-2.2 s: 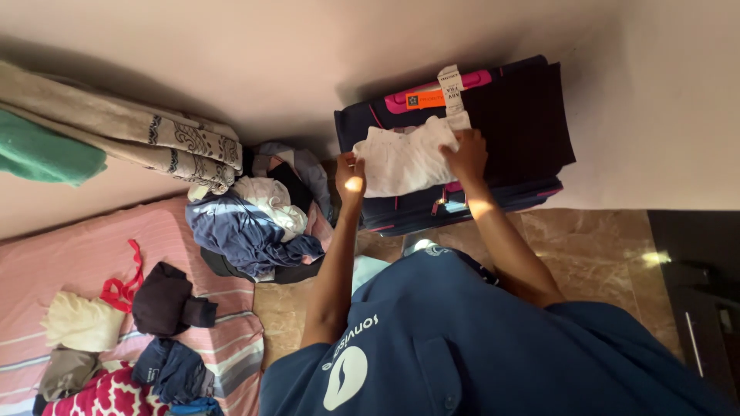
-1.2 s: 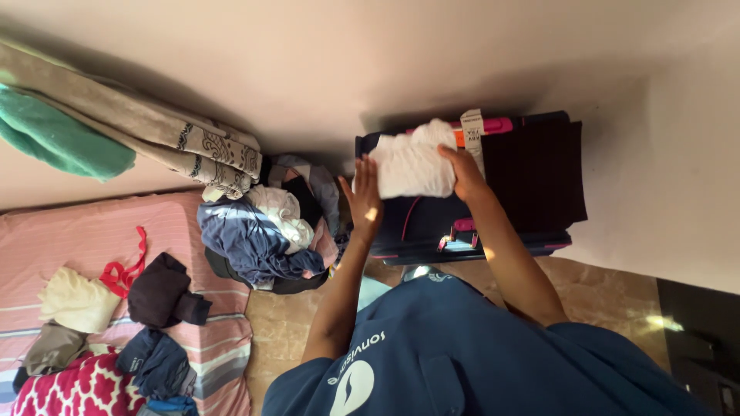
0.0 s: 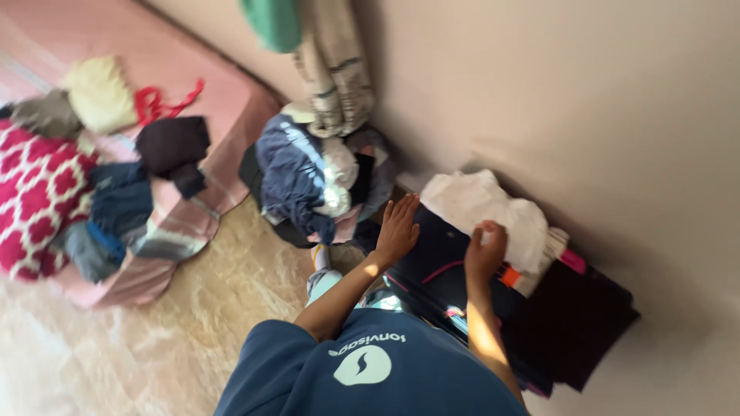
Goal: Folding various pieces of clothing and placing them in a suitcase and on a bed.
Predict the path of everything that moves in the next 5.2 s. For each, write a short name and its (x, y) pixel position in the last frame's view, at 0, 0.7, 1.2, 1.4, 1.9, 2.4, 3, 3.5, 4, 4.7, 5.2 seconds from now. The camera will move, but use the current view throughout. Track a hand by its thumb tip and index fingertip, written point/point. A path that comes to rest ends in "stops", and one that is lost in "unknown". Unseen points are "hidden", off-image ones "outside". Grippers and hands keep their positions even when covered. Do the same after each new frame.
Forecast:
navy blue garment: (293, 176) (300, 175) (311, 175) (292, 173) (309, 221) (315, 221) (335, 224) (324, 245) (331, 246) (318, 243) (319, 251)
left hand: (416, 225)/(417, 196) (298, 192)/(275, 172) (312, 196)/(311, 191) (311, 198)/(313, 196) (309, 266)/(320, 260) (292, 215)/(302, 186) (294, 218)/(292, 226) (296, 263)/(315, 257) (293, 217)/(297, 216) (323, 234)/(316, 238) (309, 215)/(302, 222)
right hand: (481, 225)/(489, 223) (342, 230)/(344, 228) (335, 223)/(337, 219) (354, 209)/(355, 211) (330, 210)/(328, 197) (334, 234)/(323, 220) (374, 234)/(373, 218) (339, 242)/(335, 222) (379, 272)/(377, 254) (318, 262)/(327, 248) (364, 252)/(357, 247)

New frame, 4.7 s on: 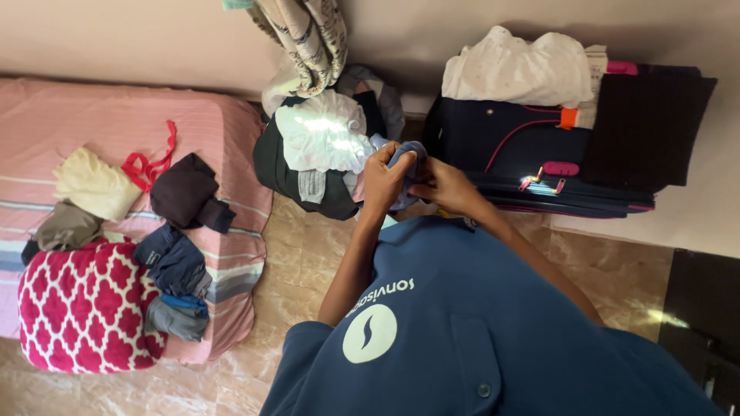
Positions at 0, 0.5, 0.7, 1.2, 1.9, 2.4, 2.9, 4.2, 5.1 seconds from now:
navy blue garment: (405, 170) (411, 177) (412, 182) (409, 179) (422, 177) (418, 172) (418, 165) (410, 211) (403, 206)
left hand: (411, 153)/(404, 164) (390, 140)/(384, 155) (394, 144)/(394, 161) (408, 145)/(409, 162) (370, 171)/(370, 156) (366, 163)/(368, 150) (360, 145)/(358, 144) (364, 210)/(367, 219) (354, 260)/(364, 240)
right hand: (414, 189)/(412, 173) (449, 155)/(438, 156) (438, 155)/(436, 157) (426, 177)/(419, 169) (453, 155)/(455, 159) (463, 134)/(459, 134) (464, 137)/(467, 147) (467, 215)/(461, 217) (450, 179)/(442, 171)

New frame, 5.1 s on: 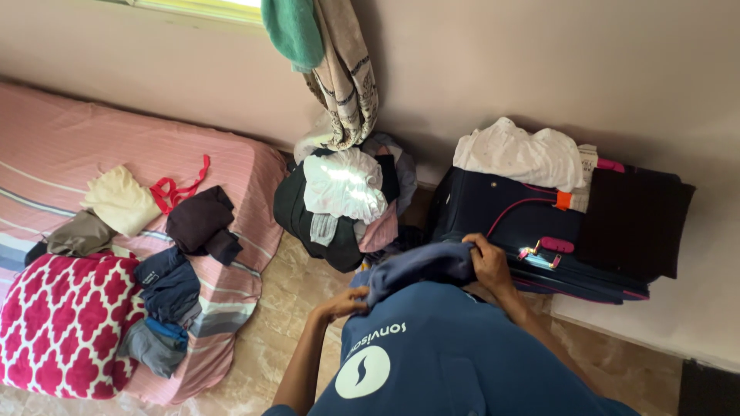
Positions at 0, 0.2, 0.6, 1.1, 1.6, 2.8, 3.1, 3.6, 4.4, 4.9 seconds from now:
navy blue garment: (422, 267) (420, 259) (436, 239) (444, 263) (439, 243) (440, 230) (438, 209) (448, 192) (433, 237) (457, 229)
left hand: (365, 312)/(377, 294) (370, 283)/(376, 280) (351, 233)/(350, 236) (366, 270)/(354, 261) (376, 226)/(371, 231) (407, 222)/(405, 216) (395, 205)/(397, 198) (404, 229)/(395, 200) (308, 230)/(315, 228) (401, 241)/(407, 224)
right hand: (472, 248)/(464, 239) (473, 242)/(468, 235) (507, 218)/(506, 214) (530, 268)/(520, 262) (503, 207)/(498, 208) (449, 238)/(454, 203) (452, 214)/(455, 183) (456, 193)/(465, 163) (511, 250)/(504, 210) (504, 218)/(494, 193)

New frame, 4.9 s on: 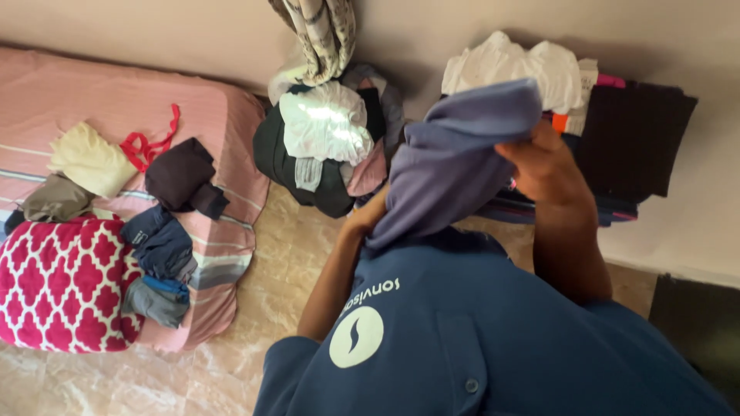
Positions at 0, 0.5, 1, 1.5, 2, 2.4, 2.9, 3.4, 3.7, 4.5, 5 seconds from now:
navy blue garment: (451, 162) (451, 156) (403, 189) (406, 185) (431, 164) (471, 170) (433, 177) (532, 94) (541, 118) (493, 155) (485, 158)
left hand: (392, 182)/(397, 163) (411, 218)/(415, 194) (385, 201)/(394, 190) (364, 170)/(384, 171) (401, 179)/(392, 158) (429, 149)/(426, 137) (377, 138)/(398, 147) (467, 104)/(468, 75) (471, 124)/(483, 89) (456, 145)/(456, 131) (463, 145)/(445, 134)
right hand: (502, 142)/(491, 116) (495, 105)/(483, 90) (457, 143)/(443, 159) (442, 166)/(443, 157) (482, 168)/(495, 164) (579, 152)/(541, 129) (481, 174)/(458, 171) (593, 98)/(603, 73) (579, 157)/(590, 135) (529, 158)/(534, 148) (519, 154)/(535, 155)

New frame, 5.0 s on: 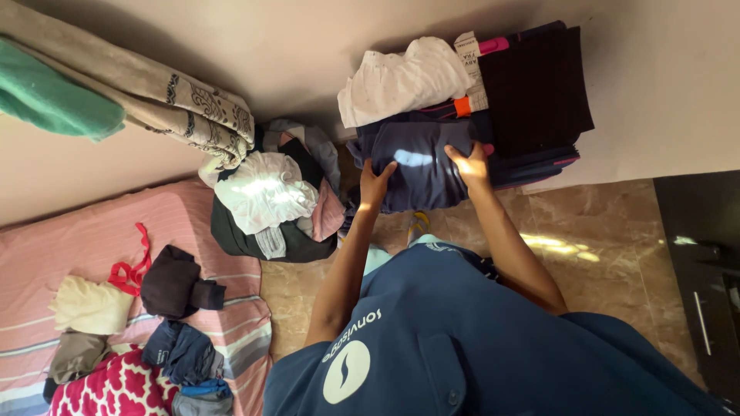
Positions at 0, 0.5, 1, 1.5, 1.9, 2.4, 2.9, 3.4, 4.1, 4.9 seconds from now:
navy blue garment: (421, 163) (419, 178) (411, 183) (409, 179) (411, 176) (403, 182) (408, 176) (408, 169) (427, 163) (409, 189)
left hand: (393, 162)/(374, 156) (389, 204)/(392, 194) (393, 206)/(396, 195) (420, 151)/(394, 154) (405, 142)/(400, 147) (350, 166)/(347, 161) (375, 158)/(395, 167) (379, 159)/(354, 154) (402, 164)/(402, 158) (375, 192)/(350, 177)
right hand: (450, 147)/(467, 138) (453, 206)/(450, 175) (416, 220)/(410, 179) (412, 235)/(405, 207) (417, 235)/(411, 206) (418, 238)/(406, 213) (410, 194)/(408, 166) (426, 131)/(448, 114) (461, 140)/(461, 151) (408, 176)/(416, 158)

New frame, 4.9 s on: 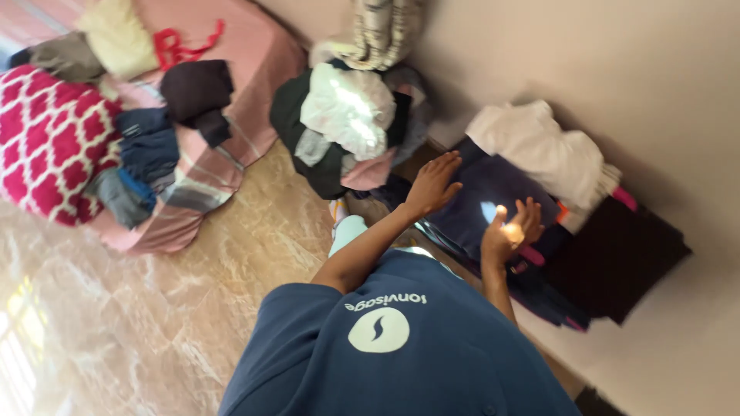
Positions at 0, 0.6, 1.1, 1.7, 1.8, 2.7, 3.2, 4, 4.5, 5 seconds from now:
black trousers: (294, 127) (294, 127) (294, 127) (302, 125) (303, 126) (304, 70) (284, 67) (274, 87) (273, 127) (259, 199)
crumpled white garment: (348, 109) (348, 109) (351, 141) (359, 121) (357, 121) (404, 158) (394, 120) (388, 100) (375, 100) (375, 100)
left hand: (461, 188)/(459, 160) (330, 152)/(321, 146) (308, 126)/(299, 101) (318, 119)/(312, 101) (319, 116)/(313, 103) (293, 107)/(289, 104) (245, 105)/(251, 103) (208, 128)/(214, 127) (201, 166)/(211, 158) (192, 231)/(198, 224)
right hand: (500, 205)/(519, 201) (384, 169)/(388, 165) (320, 168)/(303, 142) (331, 123)/(326, 114) (331, 130)/(327, 116) (396, 160)/(409, 152) (397, 117)/(413, 103) (390, 115)/(412, 106) (301, 148)/(309, 148) (306, 233)/(305, 231)

